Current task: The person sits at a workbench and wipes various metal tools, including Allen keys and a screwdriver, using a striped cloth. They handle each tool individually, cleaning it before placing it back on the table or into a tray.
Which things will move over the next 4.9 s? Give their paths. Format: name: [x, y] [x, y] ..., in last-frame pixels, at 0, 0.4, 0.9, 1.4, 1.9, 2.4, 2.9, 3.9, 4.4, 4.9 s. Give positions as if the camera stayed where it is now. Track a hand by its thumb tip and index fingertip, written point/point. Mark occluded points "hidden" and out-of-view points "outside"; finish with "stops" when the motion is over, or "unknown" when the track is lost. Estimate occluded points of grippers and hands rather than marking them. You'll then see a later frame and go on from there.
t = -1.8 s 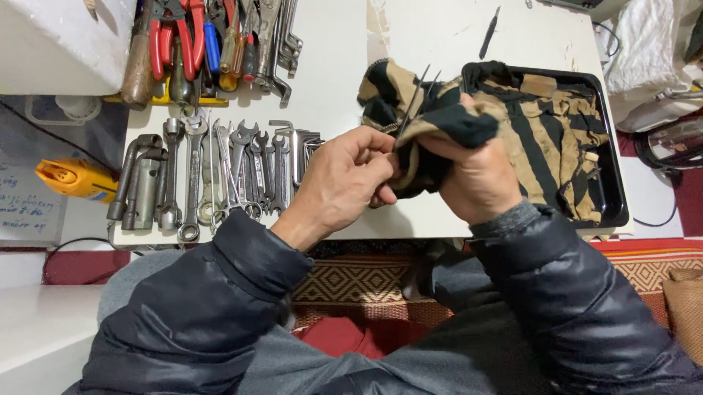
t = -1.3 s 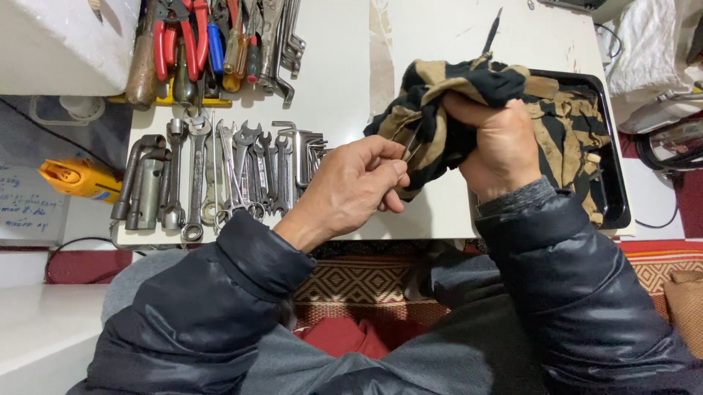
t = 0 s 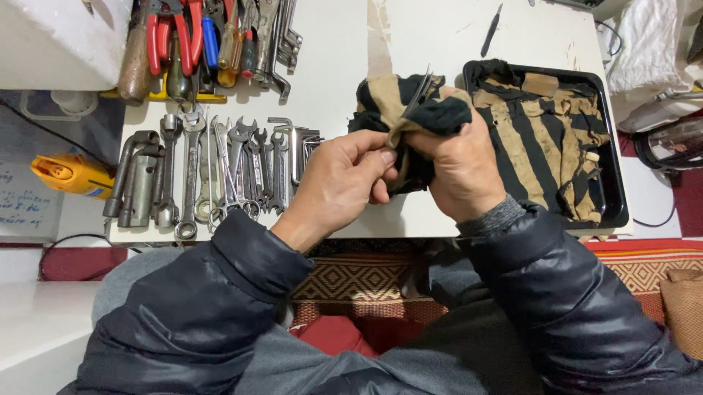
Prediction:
black and tan striped cloth: [412, 126] [418, 117] [454, 105] [445, 116] [425, 121] [433, 121] [424, 132] [434, 127] [442, 119] [424, 132]
long steel tweezers: [411, 110] [426, 99] [417, 124] [412, 134] [410, 119] [409, 144] [409, 123] [411, 120] [416, 137] [413, 116]
left hand: [385, 154]/[396, 144] [389, 150]/[402, 138] [390, 155]/[399, 145] [387, 159]/[401, 154] [385, 149]/[403, 152] [392, 158]/[408, 162] [384, 154]/[403, 154] [385, 145]/[405, 150] [393, 152]/[412, 163] [392, 150]/[395, 142]
right hand: [406, 142]/[415, 112] [416, 131]/[426, 97] [480, 90]/[476, 78] [465, 98]/[470, 89] [429, 129]/[433, 112] [440, 112]/[451, 103] [427, 125]/[436, 115] [435, 110]/[445, 104] [448, 107]/[460, 107] [420, 119]/[430, 117]

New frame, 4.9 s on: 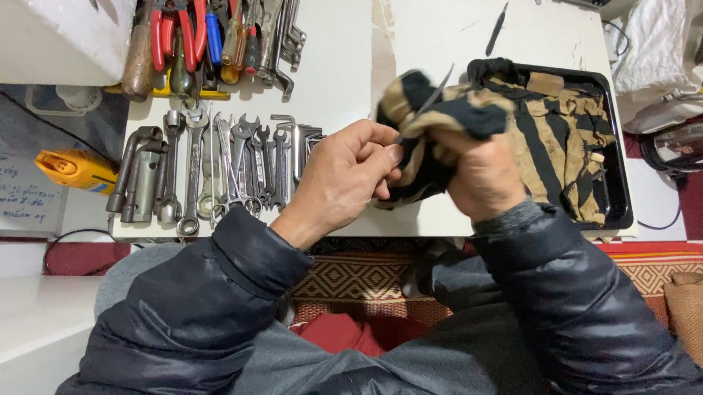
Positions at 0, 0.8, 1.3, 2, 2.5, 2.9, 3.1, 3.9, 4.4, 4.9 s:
black and tan striped cloth: [428, 132] [423, 139] [452, 120] [435, 131] [429, 136] [457, 123] [461, 124] [455, 123] [435, 136] [443, 130]
long steel tweezers: [417, 115] [418, 114] [422, 144] [418, 120] [423, 110] [423, 136] [422, 129] [421, 140] [403, 141] [406, 125]
left hand: [396, 150]/[399, 142] [393, 148]/[396, 144] [404, 158]/[410, 158] [397, 147]/[404, 154] [397, 146]/[406, 153] [406, 157]/[409, 162] [404, 155]/[405, 157] [404, 165]/[405, 168] [392, 160]/[392, 166] [391, 155]/[393, 158]
right hand: [424, 118]/[434, 117] [419, 129]/[426, 112] [465, 98]/[475, 92] [443, 114]/[447, 102] [434, 125]/[441, 111] [474, 101]/[482, 92] [480, 98]/[485, 101] [464, 103]/[467, 86] [443, 118]/[442, 96] [451, 116]/[448, 93]

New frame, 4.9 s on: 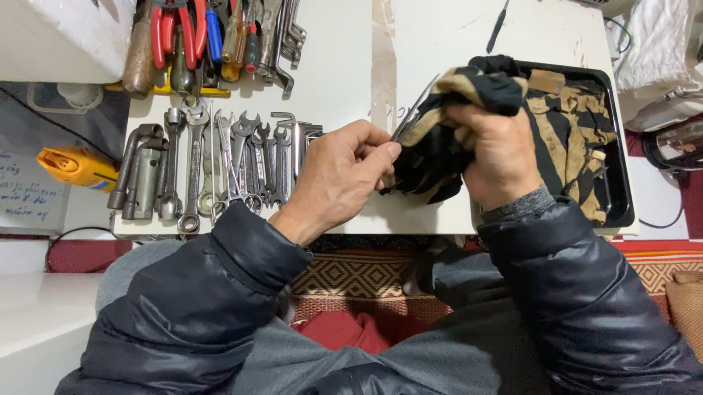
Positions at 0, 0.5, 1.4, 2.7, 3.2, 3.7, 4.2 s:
black and tan striped cloth: [445, 126] [432, 120] [422, 130] [424, 135] [420, 139] [412, 148] [420, 141]
long steel tweezers: [408, 121] [411, 112] [393, 122] [395, 136] [395, 132] [408, 115] [402, 119]
left hand: [393, 151]/[395, 155] [394, 153]/[401, 147] [376, 145]/[386, 140] [384, 156]/[394, 153] [383, 154]/[393, 149] [380, 151]/[393, 145] [387, 152]/[389, 133]
right hand: [453, 111]/[451, 88] [427, 127]/[434, 104] [421, 119]/[430, 125] [421, 117]/[428, 102] [414, 115]/[414, 109] [396, 128]/[400, 122] [407, 118]/[412, 109]

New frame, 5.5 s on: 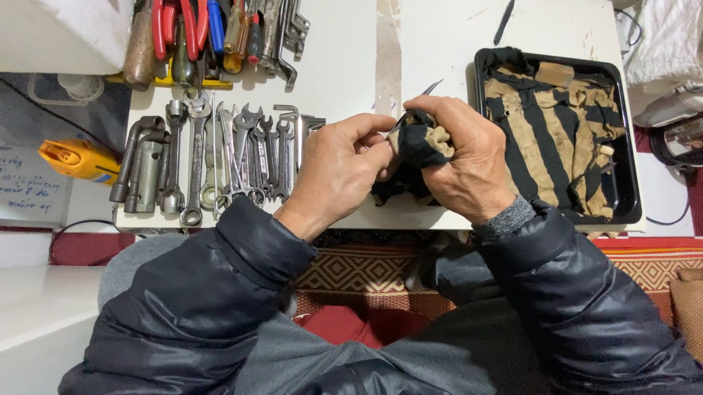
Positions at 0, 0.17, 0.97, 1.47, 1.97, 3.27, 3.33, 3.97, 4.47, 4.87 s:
black and tan striped cloth: [417, 148] [417, 148] [419, 152] [431, 147] [425, 140] [445, 114] [448, 110] [448, 112] [468, 111] [462, 132]
long steel tweezers: [402, 118] [402, 121] [399, 127] [411, 117] [410, 108] [409, 135] [412, 138] [408, 126] [422, 125] [424, 141]
left hand: [384, 150]/[396, 125] [384, 149]/[397, 126] [383, 134]/[393, 124] [401, 155]/[402, 144] [394, 165]/[405, 150] [399, 166]/[408, 148] [400, 165]/[408, 147] [396, 169]/[406, 145] [402, 165]/[410, 146] [399, 171]/[413, 151]
right hand: [403, 126]/[403, 103] [406, 126]/[404, 101] [414, 124]/[408, 112] [424, 120]/[425, 94] [402, 123]/[415, 104] [434, 90]/[455, 62] [449, 84]/[469, 51] [478, 87]/[466, 75] [488, 85]/[492, 61] [472, 107]/[482, 89]

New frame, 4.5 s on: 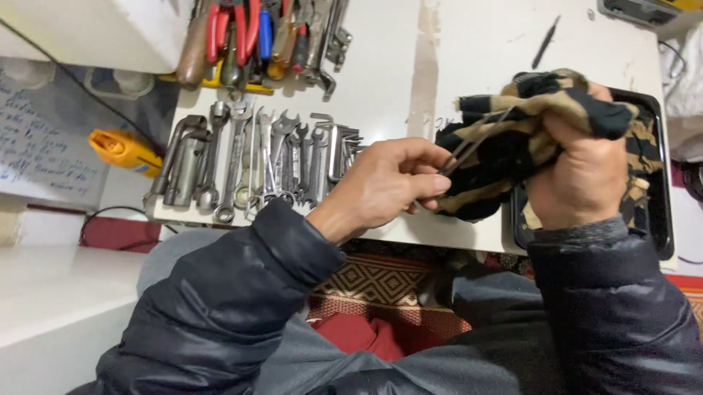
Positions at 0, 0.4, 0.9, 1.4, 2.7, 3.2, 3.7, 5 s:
black and tan striped cloth: [516, 137] [505, 158] [488, 180] [474, 191] [498, 152] [519, 155] [484, 155] [491, 151]
long steel tweezers: [467, 148] [467, 164] [428, 139] [429, 129] [449, 184] [469, 164] [454, 173] [445, 171]
left hand: [442, 187]/[452, 167] [439, 192]/[454, 173] [416, 140]/[420, 126] [422, 125]/[415, 87] [450, 172]/[466, 155] [460, 177]/[463, 164] [457, 190]/[453, 178] [433, 197]/[438, 191]
right hand: [541, 112]/[547, 89] [522, 134]/[534, 116] [500, 169]/[510, 139] [480, 193]/[495, 161] [495, 129]/[511, 108] [520, 142]/[541, 102] [476, 134]/[500, 109] [504, 111]/[523, 94]

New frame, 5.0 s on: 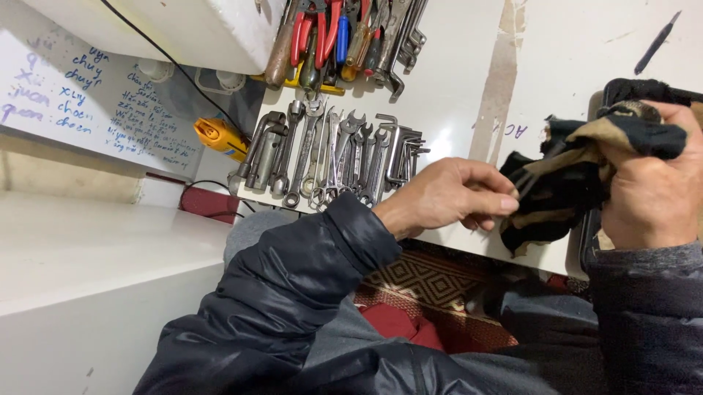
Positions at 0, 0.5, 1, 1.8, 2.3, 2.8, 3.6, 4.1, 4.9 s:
black and tan striped cloth: [577, 170] [528, 188] [516, 194] [512, 196] [511, 196] [511, 197] [516, 186] stops
long steel tweezers: [524, 183] [460, 99] [370, 145] hidden hidden hidden hidden hidden hidden
black pointed tweezers: [657, 44] [657, 44] [657, 44] [657, 44] [657, 44] [657, 44] [657, 44] outside [699, 22]
left hand: [508, 207]/[512, 203] [442, 134]/[449, 117] [350, 128]/[361, 129] [365, 127]/[364, 132] [366, 125]/[362, 131] [340, 124]/[346, 127] [410, 109]/[413, 91] [469, 126]/[471, 111] [480, 158]/[488, 143]
right hand: [598, 130]/[624, 114] [560, 162]/[558, 139] [539, 175]/[536, 155] [538, 179]/[525, 158] [546, 187]/[523, 155] [532, 179]/[516, 156] [568, 135]/[579, 117] [673, 50]/[671, 60] [652, 68]/[678, 53]

